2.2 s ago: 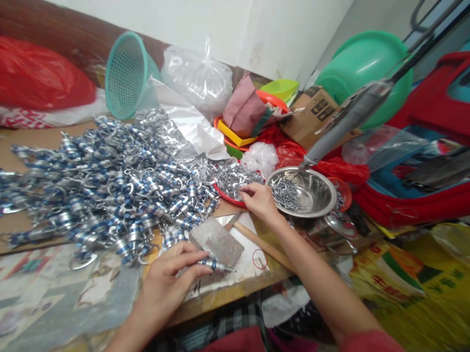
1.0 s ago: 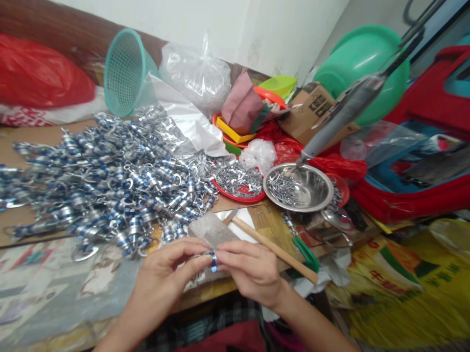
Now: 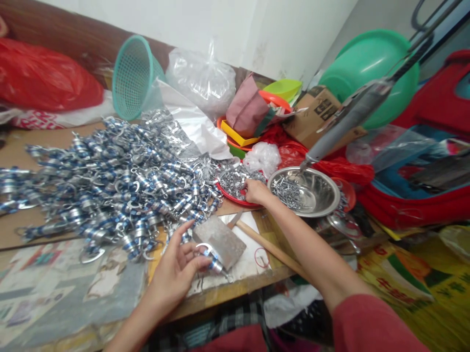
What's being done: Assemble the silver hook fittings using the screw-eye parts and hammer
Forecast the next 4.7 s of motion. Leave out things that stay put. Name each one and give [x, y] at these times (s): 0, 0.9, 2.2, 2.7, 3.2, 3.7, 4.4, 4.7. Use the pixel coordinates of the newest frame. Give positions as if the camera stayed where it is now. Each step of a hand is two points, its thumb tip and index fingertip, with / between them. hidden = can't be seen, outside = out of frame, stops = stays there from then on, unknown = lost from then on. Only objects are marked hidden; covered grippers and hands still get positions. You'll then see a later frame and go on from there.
wooden-handled hammer: [264, 242] [264, 242] [265, 244] [274, 253] stops
silver hook fitting with blue bands: [211, 259] [212, 263] [211, 260] [218, 252] [218, 251] [215, 254] [213, 265] [213, 260]
left hand: [208, 252]/[194, 223] [209, 254]/[196, 225] [209, 254]/[206, 242] [212, 250]/[215, 248] [210, 251]/[211, 236] [212, 257]/[221, 251] [212, 257]/[215, 262] [211, 261]/[202, 233]
right hand: [247, 195]/[244, 187] [226, 264]/[207, 261] [260, 246]/[254, 228] [234, 193]/[231, 190] [229, 217]/[226, 217] [220, 250]/[217, 252] [236, 267]/[216, 266] [224, 235]/[220, 237]

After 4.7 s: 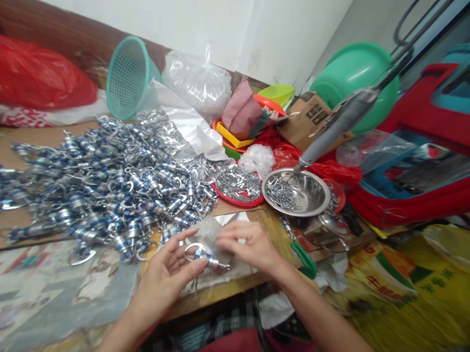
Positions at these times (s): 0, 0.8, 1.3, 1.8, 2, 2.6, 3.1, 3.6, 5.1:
wooden-handled hammer: [269, 250] [269, 250] [262, 245] [257, 241] [256, 243] [272, 279] [263, 240] [249, 234] [272, 251]
silver hook fitting with blue bands: [207, 258] [204, 255] [205, 258] [206, 257] [204, 258] [206, 262] hidden hidden [9, 259]
silver hook fitting with blue bands: [34, 232] [34, 232] [34, 232] [34, 232] [34, 232] [34, 232] [34, 232] hidden [196, 245]
left hand: [205, 259]/[197, 232] [205, 257]/[192, 240] stops
right hand: [219, 234]/[214, 236] [223, 223]/[219, 226] [200, 251]/[196, 246] [253, 233]/[252, 224] [250, 243]/[249, 235] [258, 270]/[238, 247] [256, 240]/[252, 224] [248, 210]/[242, 204] [209, 244]/[200, 250]

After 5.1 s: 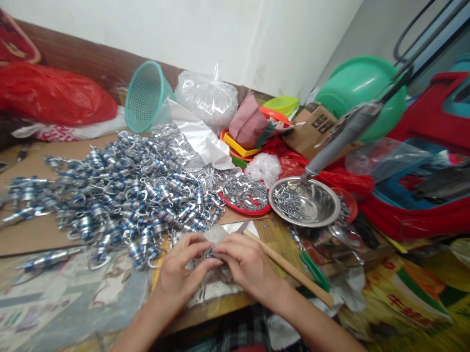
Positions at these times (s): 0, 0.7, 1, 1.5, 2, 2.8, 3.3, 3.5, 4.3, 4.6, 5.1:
silver hook fitting with blue bands: [206, 254] [215, 259] [216, 258] [219, 259] [216, 270] stops
left hand: [215, 258]/[217, 248] [213, 259]/[205, 236] [210, 259]/[197, 229] [210, 259]/[215, 258] [211, 268]/[215, 275] [218, 264]/[205, 236] [219, 269]/[208, 232] [218, 269]/[204, 231] stops
right hand: [219, 254]/[210, 259] [240, 205]/[237, 205] [219, 253]/[207, 255] [221, 267]/[214, 257] [233, 274]/[219, 273] [248, 203]/[245, 203] [242, 214]/[238, 217] [222, 263]/[218, 270] [218, 258]/[215, 259] [217, 259]/[214, 260] [234, 255]/[223, 255]

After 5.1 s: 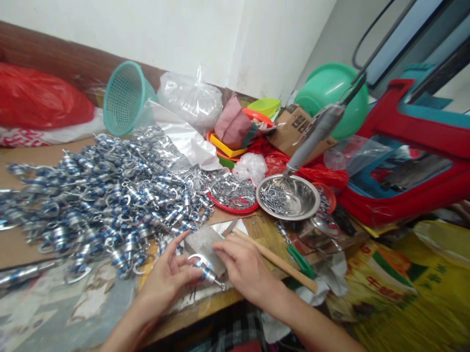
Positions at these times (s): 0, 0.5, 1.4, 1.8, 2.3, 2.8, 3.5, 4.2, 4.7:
wooden-handled hammer: [267, 254] [267, 254] [265, 264] [262, 274] [267, 259] stops
silver hook fitting with blue bands: [206, 271] [201, 266] [206, 271] [206, 271] [210, 262] [212, 260] [209, 257] [212, 262] [210, 267]
left hand: [206, 267]/[189, 233] [204, 267]/[189, 233] [207, 268]/[188, 232] [206, 266]/[190, 233] [206, 259]/[209, 260] [206, 259]/[210, 255] [207, 261]/[212, 255] [206, 267]/[211, 267] [208, 271]/[214, 265]
right hand: [222, 253]/[211, 254] [207, 262]/[200, 255] [259, 271]/[240, 248] [254, 268]/[242, 247] [239, 205]/[237, 204] [236, 204]/[232, 197] [220, 255]/[213, 239] [216, 270]/[211, 261] [217, 262]/[212, 272]

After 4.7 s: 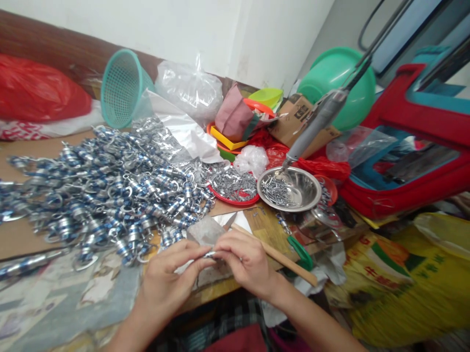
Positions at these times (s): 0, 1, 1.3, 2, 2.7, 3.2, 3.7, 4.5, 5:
wooden-handled hammer: [269, 250] [269, 250] [269, 250] [269, 250] [269, 250] [269, 250] [269, 250] [269, 250] [258, 246]
left hand: [209, 259]/[215, 253] [208, 252]/[208, 246] [206, 248]/[198, 229] [202, 248]/[188, 228] stops
right hand: [218, 250]/[213, 259] [219, 261]/[210, 258] [228, 215]/[224, 215] [229, 212]/[224, 212] [203, 248]/[200, 247] [243, 234]/[240, 220] [223, 231]/[220, 229] [218, 256]/[204, 259] [247, 239]/[240, 226]

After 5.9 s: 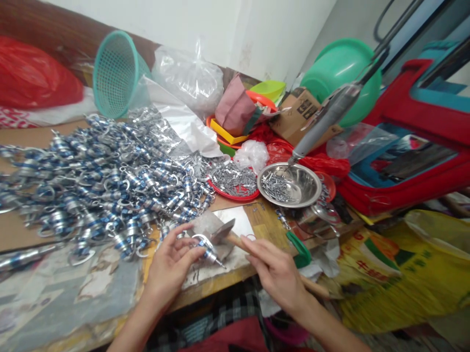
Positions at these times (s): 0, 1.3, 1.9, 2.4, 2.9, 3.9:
wooden-handled hammer: [263, 259] [270, 239] stops
silver hook fitting with blue bands: [208, 252] [210, 244] [221, 251] [215, 254] [208, 252] [207, 252]
left hand: [205, 245]/[195, 228] [210, 248]/[212, 233] [209, 251]/[214, 250] [210, 252]/[213, 253] [213, 246]/[199, 223] [208, 247]/[193, 219]
right hand: [255, 251]/[242, 232] [216, 246]/[211, 246] [227, 261]/[220, 245] [232, 260]/[215, 256] [240, 190]/[237, 189] [215, 244]/[205, 247]

